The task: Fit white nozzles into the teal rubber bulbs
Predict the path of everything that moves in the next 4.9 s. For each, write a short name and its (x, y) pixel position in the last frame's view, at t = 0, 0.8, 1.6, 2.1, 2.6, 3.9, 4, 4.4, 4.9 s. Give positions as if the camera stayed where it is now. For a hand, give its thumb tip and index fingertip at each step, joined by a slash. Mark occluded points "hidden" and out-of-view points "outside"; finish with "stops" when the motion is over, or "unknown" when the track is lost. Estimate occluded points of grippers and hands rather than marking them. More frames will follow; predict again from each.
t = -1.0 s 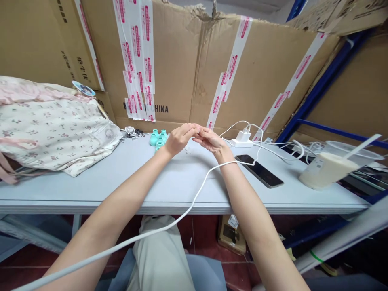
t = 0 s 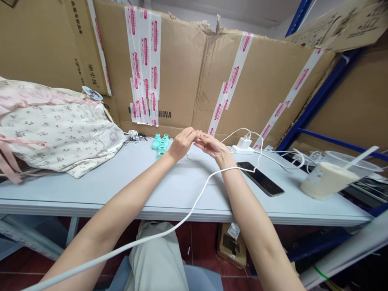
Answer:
left hand: (197, 137)/(199, 137) (181, 119)/(179, 113) (155, 135)/(150, 132) (154, 135)/(149, 131) (152, 134)/(148, 131) (174, 146)/(172, 141) (174, 157)/(174, 150) (177, 159)/(176, 155) (191, 141)/(188, 137)
right hand: (196, 136)/(196, 134) (198, 140)/(199, 140) (196, 145)/(197, 141) (183, 148)/(184, 146) (184, 146)/(185, 145) (181, 141)/(181, 142) (187, 137)/(187, 137) (190, 142)/(190, 139) (198, 134)/(196, 133)

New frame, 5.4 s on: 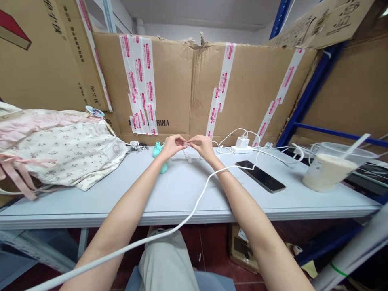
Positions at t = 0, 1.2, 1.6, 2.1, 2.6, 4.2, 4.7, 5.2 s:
left hand: (189, 147)/(186, 143) (188, 139)/(189, 139) (188, 137)/(188, 134) (189, 138)/(182, 128) (191, 135)/(190, 134) (178, 129)/(179, 131) (187, 138)/(184, 140) (191, 143)/(190, 143)
right hand: (188, 143)/(186, 142) (186, 140)/(187, 140) (188, 140)/(187, 137) (187, 143)/(188, 140) (190, 138)/(190, 137) (199, 154)/(199, 149) (197, 138)/(197, 134) (192, 139)/(193, 139)

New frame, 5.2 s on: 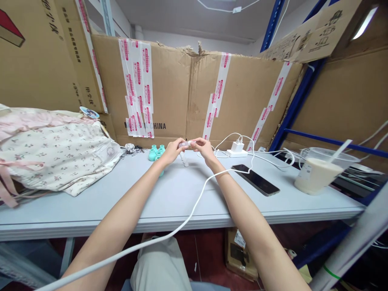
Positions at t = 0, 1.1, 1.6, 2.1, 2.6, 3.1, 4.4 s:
teal rubber bulb: (154, 150) (154, 150) (154, 150) (151, 139) (183, 146) (184, 149) (187, 147)
translucent white nozzle: (185, 144) (192, 147) (195, 140) (196, 141) (191, 143) (191, 147) (185, 135)
left hand: (188, 146)/(187, 146) (191, 148)/(191, 148) (161, 137)/(155, 133) (153, 136)/(151, 134) (189, 147)/(188, 144) (188, 150)/(186, 148) (173, 133)/(177, 132)
right hand: (190, 141)/(191, 141) (190, 146)/(194, 147) (199, 139)/(197, 137) (200, 140)/(197, 138) (193, 143)/(191, 141) (190, 148)/(188, 147) (184, 150)/(183, 148)

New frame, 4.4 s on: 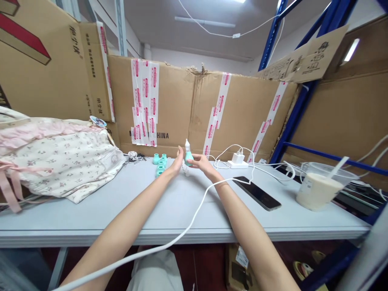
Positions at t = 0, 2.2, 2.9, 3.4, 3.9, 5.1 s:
teal rubber bulb: (189, 158) hidden hidden (203, 167) (225, 170) (226, 170)
translucent white nozzle: (187, 146) hidden hidden (206, 158) (228, 160) (229, 161)
translucent white nozzle: hidden hidden (179, 151) (157, 146) (157, 146) (160, 147)
left hand: (176, 144)/(179, 142) (135, 145)/(150, 152) (183, 155)/(182, 151) (160, 145)/(157, 144) (161, 148)/(159, 145) (162, 149)/(162, 145)
right hand: (186, 161)/(184, 159) (186, 169)/(189, 168) (181, 153)/(180, 154) (204, 167)/(205, 162) (221, 170)/(227, 165) (180, 164)/(180, 163)

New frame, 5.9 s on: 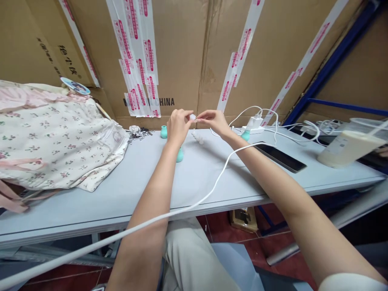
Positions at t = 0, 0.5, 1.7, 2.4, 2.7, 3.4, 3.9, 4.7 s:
translucent white nozzle: (192, 118) (208, 128) (209, 128) (218, 123) (218, 124) (203, 110) (158, 110) (140, 122)
left hand: (193, 120)/(193, 114) (212, 129)/(209, 129) (208, 128)/(207, 130) (218, 122)/(217, 118) (218, 124)/(219, 118) (204, 113)/(203, 108) (162, 112)/(155, 108) (144, 124)/(139, 122)
right hand: (195, 120)/(197, 120) (215, 122)/(214, 124) (210, 128)/(210, 127) (219, 119)/(216, 120) (217, 120)/(217, 122) (252, 123)/(239, 126) (274, 139)/(262, 139) (284, 140)/(271, 136)

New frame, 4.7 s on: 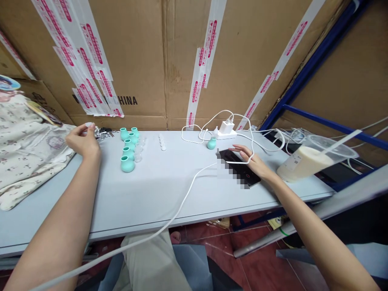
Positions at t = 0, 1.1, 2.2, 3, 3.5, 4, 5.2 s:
translucent white nozzle: (90, 125) (95, 125) (99, 125) (98, 125) (102, 125) (103, 125) (137, 114)
black smartphone: (239, 167) (239, 167) (239, 167) (239, 167) (236, 167) (236, 160) (268, 168)
left hand: (95, 127)/(90, 125) (100, 126)/(93, 124) (102, 127)/(96, 123) (102, 127)/(96, 124) (106, 128)/(100, 124) (107, 127)/(101, 123) (143, 119)/(142, 113)
right hand: (240, 152)/(233, 145) (230, 151)/(223, 151) (258, 159)/(243, 153) (244, 158)/(232, 157) (238, 166)/(241, 152) (234, 165)/(241, 151) (148, 179)/(144, 170)

